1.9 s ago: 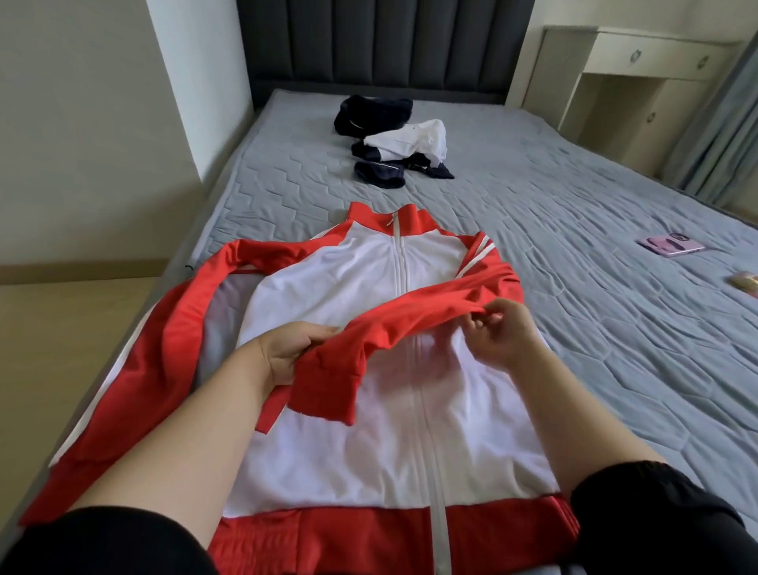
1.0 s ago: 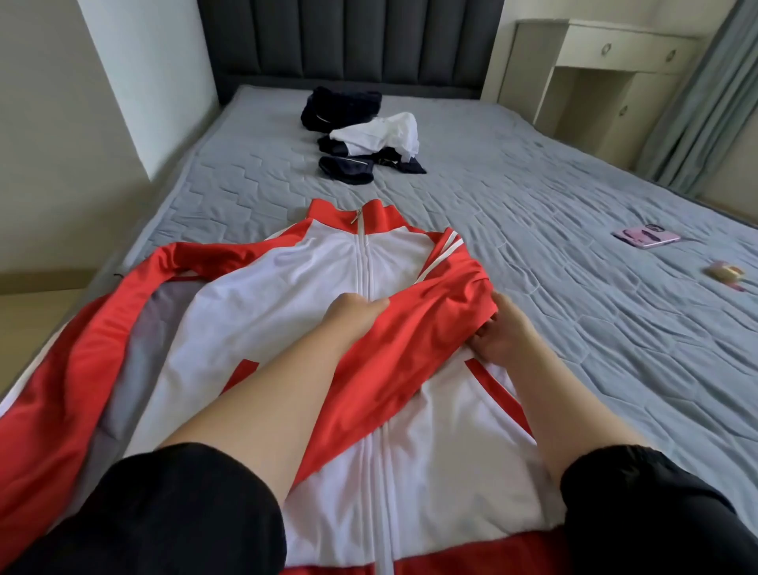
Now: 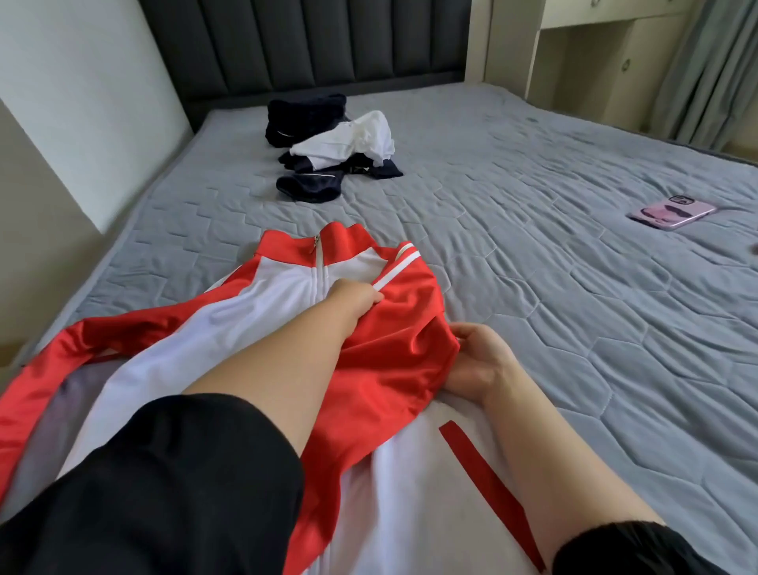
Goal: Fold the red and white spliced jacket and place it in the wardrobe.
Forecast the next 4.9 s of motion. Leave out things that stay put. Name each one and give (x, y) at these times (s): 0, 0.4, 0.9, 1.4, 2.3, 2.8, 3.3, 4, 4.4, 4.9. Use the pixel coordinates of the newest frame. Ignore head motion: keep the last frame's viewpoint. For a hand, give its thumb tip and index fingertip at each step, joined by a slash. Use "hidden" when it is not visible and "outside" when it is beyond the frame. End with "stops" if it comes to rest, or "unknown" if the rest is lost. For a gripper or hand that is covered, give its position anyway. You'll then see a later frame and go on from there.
red and white jacket: (338, 409) (334, 405) (343, 412) (354, 411) (342, 412) (321, 434) (306, 468) (275, 496) (302, 465) (323, 438)
left hand: (383, 297)/(374, 300) (364, 301)/(361, 301) (360, 271)/(346, 285) (351, 284)/(338, 288) (351, 310)/(338, 305) (356, 350)/(343, 356) (263, 473)/(256, 492) outside (270, 461)/(260, 460) (283, 441)/(281, 422)
right hand: (431, 341)/(402, 331) (447, 314)/(448, 308) (460, 333)/(465, 325) (470, 326)/(464, 341) (481, 341)/(470, 330) (424, 349)/(443, 315) (348, 462)/(375, 399) (391, 480)/(416, 451) (408, 400)/(409, 419) (447, 301)/(435, 315)

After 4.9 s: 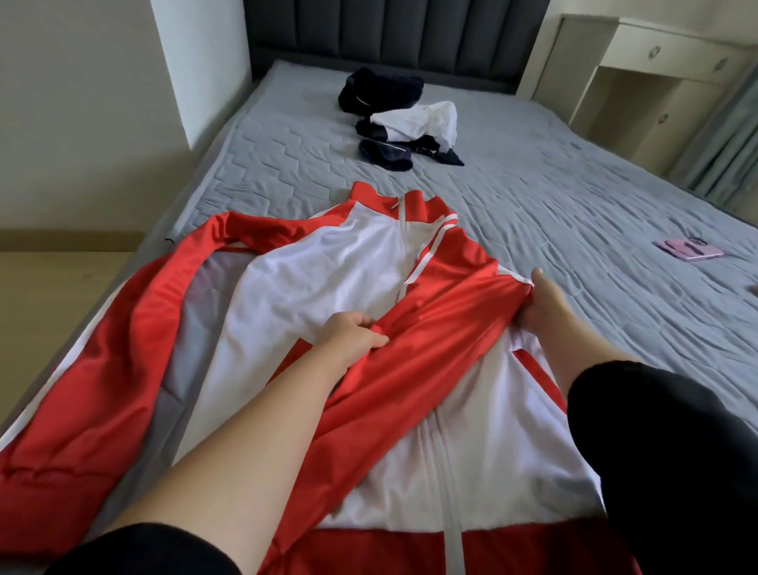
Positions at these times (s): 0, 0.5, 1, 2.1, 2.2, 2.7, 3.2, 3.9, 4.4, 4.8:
red and white jacket: (403, 350) (391, 360) (386, 363) (389, 362) (391, 360) (395, 360) (396, 361) (398, 360) (396, 359) (393, 367)
left hand: (385, 339)/(381, 327) (364, 378)/(365, 373) (287, 436)/(321, 420) (354, 300)/(351, 311) (368, 308)/(371, 321) (378, 325)/(383, 333) (363, 393)/(368, 392) (382, 394)/(366, 430) (370, 339)/(384, 346) (408, 352)/(401, 353)
right hand: (522, 266)/(502, 279) (406, 335)/(421, 305) (406, 369)/(416, 323) (470, 369)/(456, 370) (483, 362)/(467, 373) (431, 369)/(448, 369) (433, 442)/(465, 426) (446, 355)/(456, 374) (431, 336)/(436, 356) (508, 382)/(512, 396)

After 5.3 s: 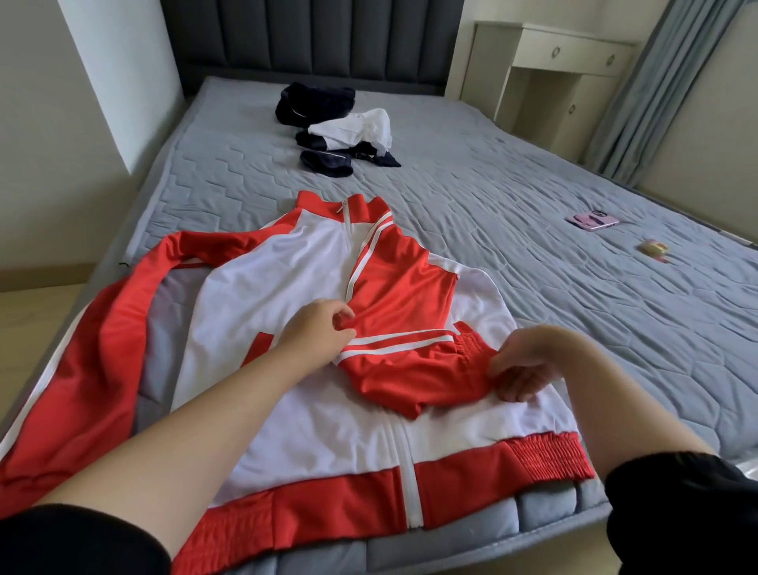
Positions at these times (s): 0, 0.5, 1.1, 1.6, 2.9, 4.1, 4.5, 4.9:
red and white jacket: (359, 346) (352, 337) (352, 342) (360, 345) (350, 334) (343, 332) (342, 337) (338, 360)
left hand: (352, 328)/(353, 319) (431, 390)/(443, 340) (433, 412)/(444, 409) (347, 331)/(360, 310) (142, 304)/(154, 302) (211, 312)/(222, 304) (208, 318)/(209, 344) (217, 336)/(211, 330)
right hand: (485, 376)/(494, 384) (514, 330)/(521, 341) (503, 365)/(510, 373) (419, 332)/(424, 341) (279, 340)/(288, 304) (377, 272)/(360, 306) (344, 309)/(336, 302) (307, 336)/(318, 352)

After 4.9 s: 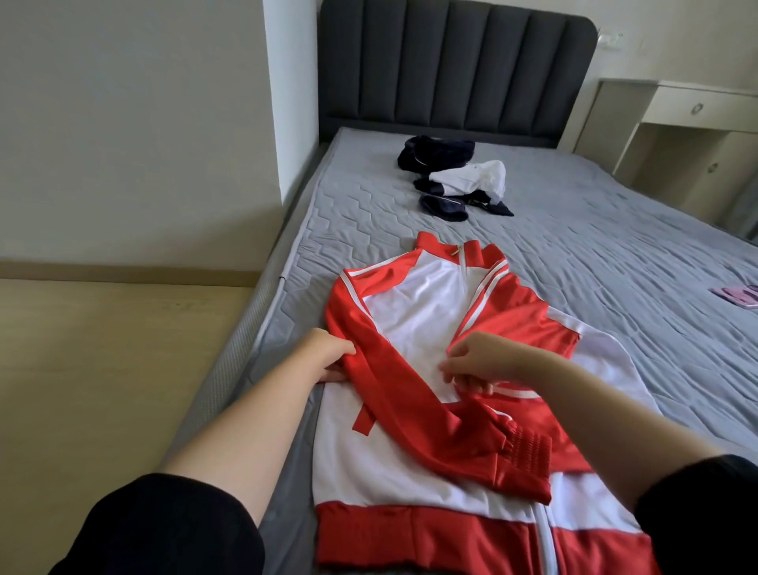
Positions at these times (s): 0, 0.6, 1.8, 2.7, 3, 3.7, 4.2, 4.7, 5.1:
red and white jacket: (462, 397) (462, 382) (464, 383) (459, 378) (461, 381) (474, 383) (474, 388) (461, 372) (462, 361)
left hand: (353, 352)/(350, 346) (404, 339)/(415, 308) (422, 337)/(434, 331) (347, 330)/(335, 312) (372, 347)/(375, 322) (423, 341)/(436, 342) (422, 346)/(432, 340) (394, 301)/(380, 309) (366, 312)/(367, 307)
right hand: (437, 368)/(447, 385) (518, 369)/(509, 364) (494, 352)/(482, 337) (414, 326)/(411, 336) (495, 306)/(476, 313) (570, 399)/(559, 408) (563, 364)/(568, 377) (416, 308)/(424, 315) (472, 314)/(474, 321)

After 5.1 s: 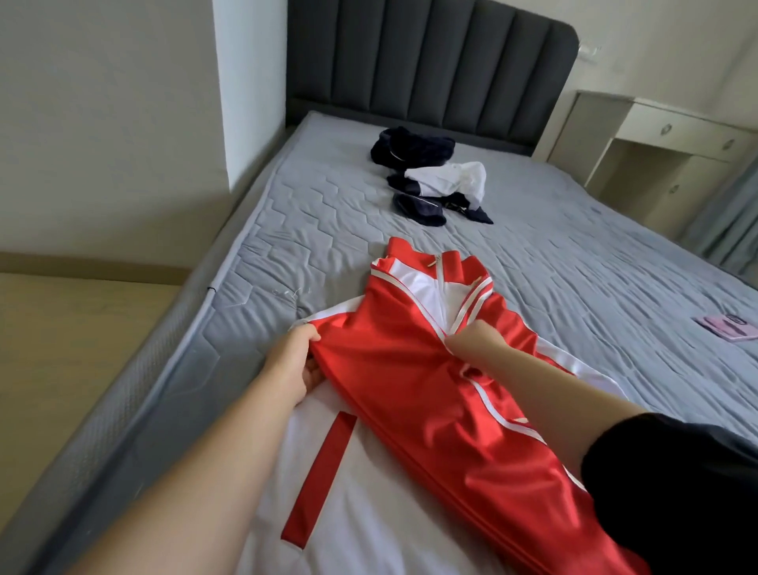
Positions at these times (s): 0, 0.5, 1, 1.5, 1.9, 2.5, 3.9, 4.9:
red and white jacket: (438, 409) (433, 406) (432, 402) (430, 412) (452, 444) (454, 436) (469, 460) (463, 456)
left hand: (319, 340)/(322, 334) (300, 324)/(311, 330) (300, 329)/(312, 330) (316, 342)/(301, 323) (415, 383)/(417, 341) (519, 488)/(504, 425) (431, 507)/(430, 508) (461, 556)/(467, 485)
right hand: (452, 345)/(454, 356) (425, 288)/(424, 292) (434, 301)/(438, 308) (464, 318)/(465, 329) (513, 417)/(531, 434) (597, 537)/(618, 531) (514, 445)/(519, 461) (507, 505)/(534, 533)

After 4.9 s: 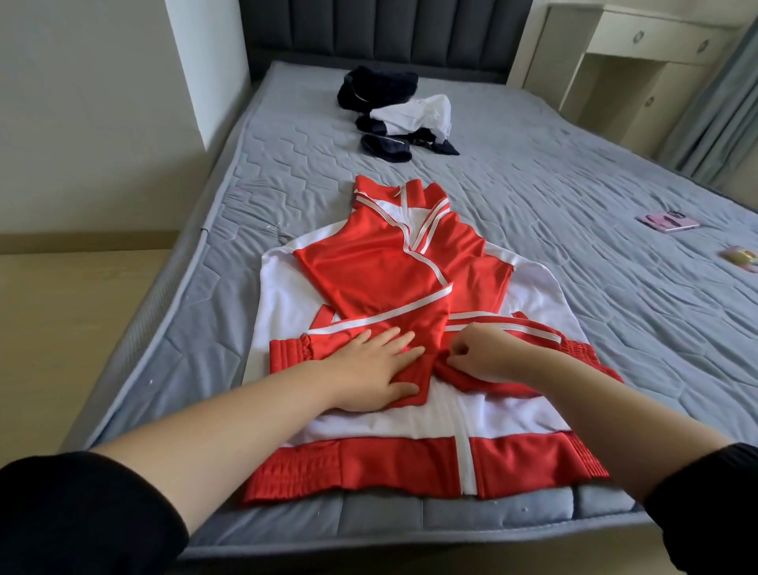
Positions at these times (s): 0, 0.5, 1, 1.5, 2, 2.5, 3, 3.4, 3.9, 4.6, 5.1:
left hand: (414, 384)/(421, 345) (383, 344)/(371, 309) (386, 355)/(361, 311) (367, 346)/(362, 312) (374, 344)/(366, 313) (385, 349)/(376, 305) (386, 272)/(382, 237) (354, 235)/(348, 235) (367, 209)/(351, 212) (385, 242)/(374, 219) (384, 243)/(376, 219)
right hand: (449, 352)/(465, 363) (466, 341)/(474, 313) (436, 352)/(436, 318) (401, 413)/(416, 373) (405, 367)/(427, 374) (419, 330)/(419, 303) (409, 259)/(414, 235) (413, 269)/(425, 280) (402, 259)/(416, 278) (408, 258)/(416, 270) (406, 202)/(407, 183)

